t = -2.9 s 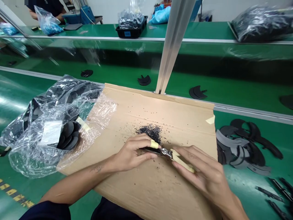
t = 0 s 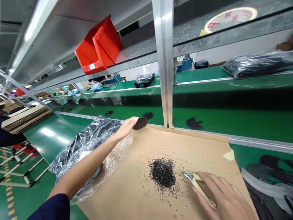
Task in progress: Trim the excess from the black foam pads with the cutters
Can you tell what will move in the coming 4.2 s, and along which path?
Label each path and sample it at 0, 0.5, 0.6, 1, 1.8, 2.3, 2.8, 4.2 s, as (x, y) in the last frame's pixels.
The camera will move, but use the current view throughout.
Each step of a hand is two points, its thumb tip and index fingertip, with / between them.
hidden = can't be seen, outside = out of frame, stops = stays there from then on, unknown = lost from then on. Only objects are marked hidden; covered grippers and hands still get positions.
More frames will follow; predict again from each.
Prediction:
yellow-handled cutters: (198, 185) (194, 181) stops
black layered foam pad: (140, 123) (135, 117) (134, 117) (132, 118) (126, 119) stops
black curved foam piece: (148, 116) (148, 116) (148, 116) (146, 115) (175, 191) (176, 190) (179, 188) (181, 202)
black oval foam pad: hidden hidden hidden hidden hidden hidden (145, 150) (163, 181)
left hand: (139, 117)/(142, 123) (139, 113)/(137, 114) (143, 112)/(141, 113) (145, 112)/(145, 110) (103, 138)/(101, 136) (104, 138)/(103, 138) (137, 160)/(142, 155) (161, 180)/(160, 173)

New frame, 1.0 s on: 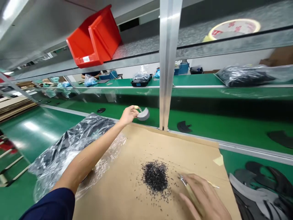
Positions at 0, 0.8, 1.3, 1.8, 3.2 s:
black layered foam pad: (129, 117) (122, 119) stops
black curved foam piece: (143, 115) (168, 195) (169, 194) (172, 191) (173, 206)
black oval foam pad: hidden hidden hidden (141, 153) (157, 186)
left hand: (142, 111)/(142, 109) (96, 136)/(94, 133) (97, 136)/(96, 136) (131, 164)/(137, 158) (155, 184)/(154, 177)
right hand: (187, 195)/(183, 176) (171, 196)/(170, 194) (173, 197)/(171, 192) (172, 193)/(170, 183) (171, 199)/(176, 210)

